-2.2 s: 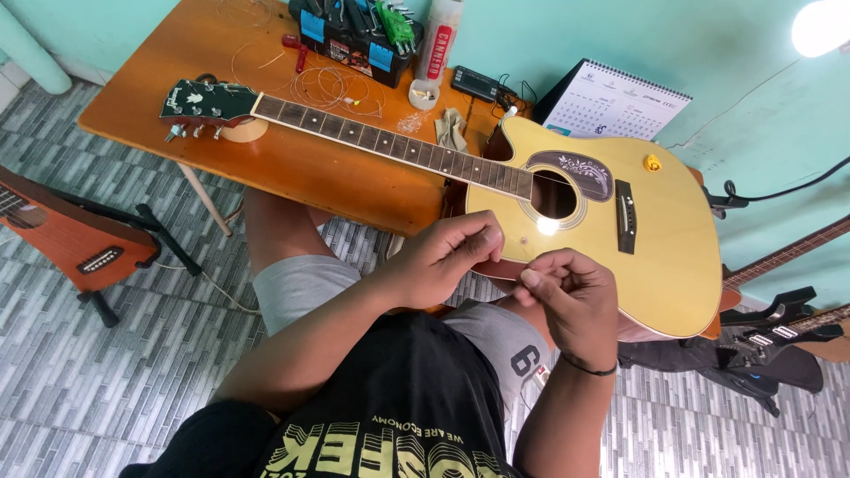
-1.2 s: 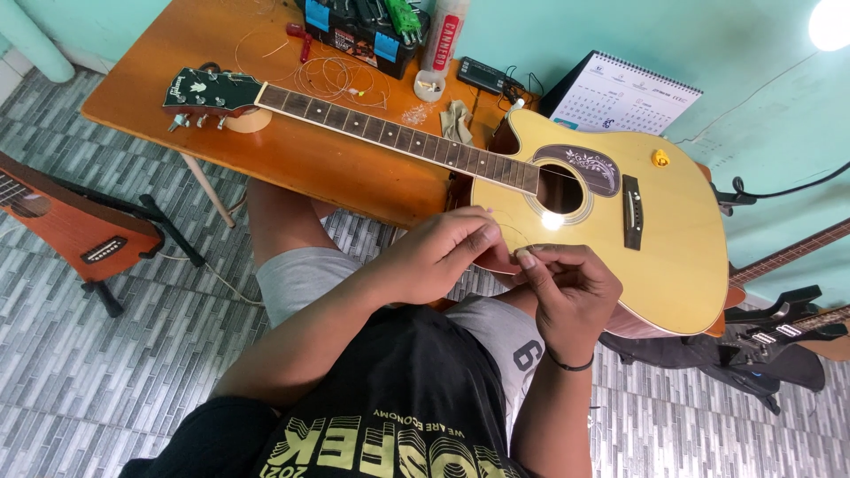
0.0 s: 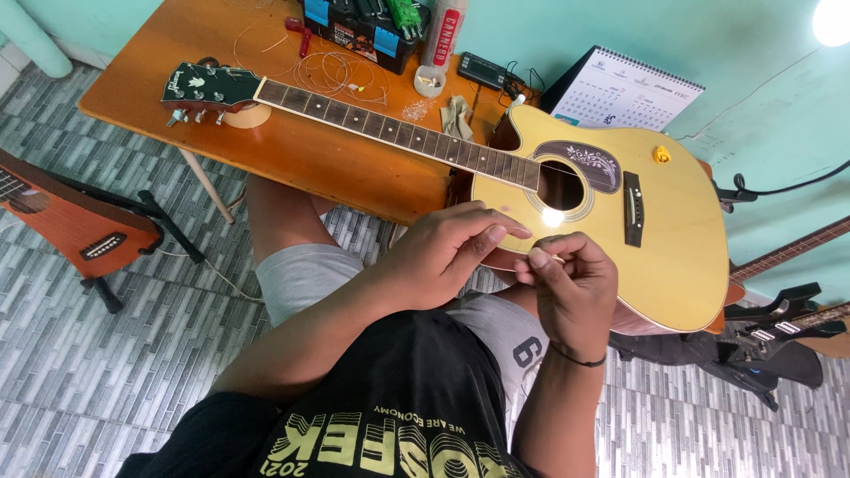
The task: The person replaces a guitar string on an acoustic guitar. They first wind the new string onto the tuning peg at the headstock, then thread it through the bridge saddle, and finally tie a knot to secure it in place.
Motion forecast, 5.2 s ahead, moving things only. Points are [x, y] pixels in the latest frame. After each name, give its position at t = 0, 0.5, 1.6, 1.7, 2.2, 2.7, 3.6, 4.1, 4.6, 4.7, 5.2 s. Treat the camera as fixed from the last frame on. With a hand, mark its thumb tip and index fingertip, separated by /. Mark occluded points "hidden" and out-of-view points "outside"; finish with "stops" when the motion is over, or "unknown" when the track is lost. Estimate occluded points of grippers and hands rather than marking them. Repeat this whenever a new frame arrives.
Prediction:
thin metal guitar string: [518, 252] [517, 242] [513, 248] [514, 250] [506, 261] [498, 253] [498, 257] [498, 242] [495, 241] stops
left hand: [502, 224]/[530, 230] [502, 220]/[531, 217] [488, 208]/[501, 243] [488, 207]/[500, 243] [492, 214]/[499, 261] [479, 212]/[491, 251] [475, 204]/[482, 236] [482, 209]/[489, 234] [502, 273]/[492, 230] [495, 274]/[489, 233] [486, 251]/[479, 233]
right hand: [536, 254]/[544, 253] [524, 245]/[537, 253] [506, 263]/[525, 260] [509, 258]/[526, 259] [498, 279]/[514, 284] [501, 265]/[532, 253] [499, 288]/[502, 287] [493, 259]/[496, 251] [497, 244]/[504, 228] [494, 243]/[502, 227] [502, 241]/[508, 224]

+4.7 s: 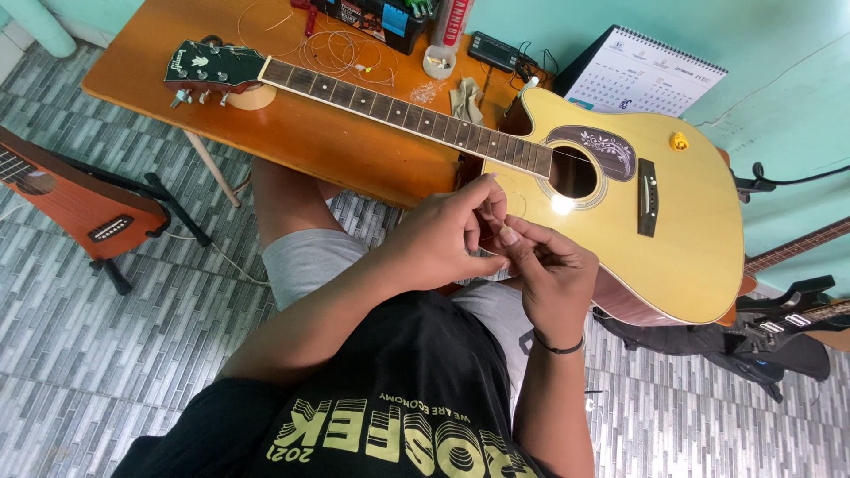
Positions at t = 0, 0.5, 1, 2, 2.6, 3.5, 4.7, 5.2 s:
thin metal guitar string: [502, 228] [500, 226] [500, 223] [507, 225] [507, 214] [519, 207] [522, 210] [531, 223]
left hand: [503, 263]/[498, 221] [494, 240]/[488, 220] [492, 222]/[490, 221] [495, 224]/[477, 221] [488, 190]/[488, 204] [503, 235]/[495, 232] [476, 195]/[470, 208] [490, 226]/[490, 239]
right hand: [503, 231]/[511, 215] [510, 229]/[517, 212] [502, 234]/[529, 227] [528, 214]/[531, 204] [537, 223]/[532, 223] [552, 211]/[551, 217] [574, 213]/[579, 215] [572, 224]/[574, 227]

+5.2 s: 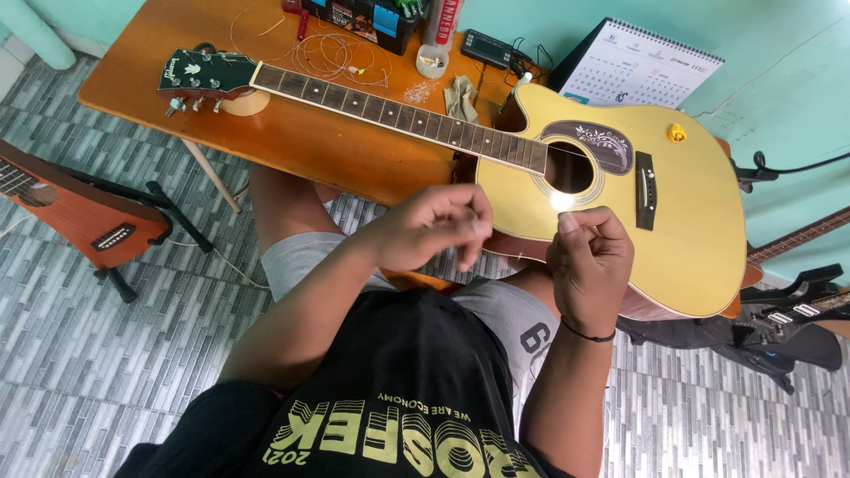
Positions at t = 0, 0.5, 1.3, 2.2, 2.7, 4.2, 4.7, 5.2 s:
thin metal guitar string: [525, 219] [527, 234] [520, 216] [507, 221] [512, 216] [522, 219] [523, 218] [516, 215]
left hand: [482, 223]/[482, 236] [498, 240]/[494, 260] [488, 202]/[488, 231] [475, 195]/[469, 221] [477, 188]/[474, 225] [499, 212]/[510, 233] [481, 197]/[501, 223] [475, 189]/[489, 205]
right hand: [566, 219]/[569, 222] [550, 224]/[556, 225] [538, 222]/[554, 216] [536, 241]/[539, 232] [523, 236]/[532, 232] [541, 230]/[555, 235] [554, 244]/[585, 226] [535, 256]/[539, 244]

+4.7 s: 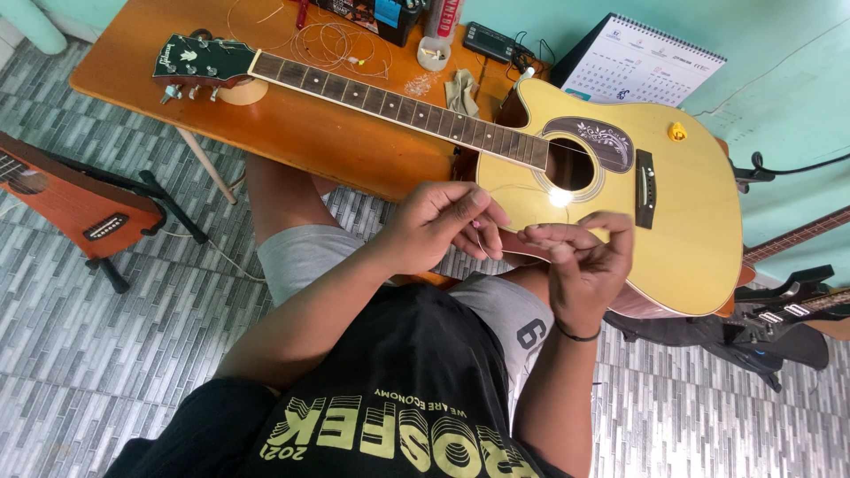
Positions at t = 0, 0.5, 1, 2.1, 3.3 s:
left hand: [485, 192]/[504, 219] [479, 183]/[493, 200] [497, 209]/[507, 222] [485, 215]/[505, 205] unknown
right hand: [556, 241]/[587, 222] [536, 253]/[540, 241] [553, 228]/[557, 229] [555, 227]/[587, 221] [454, 58]/[451, 57]

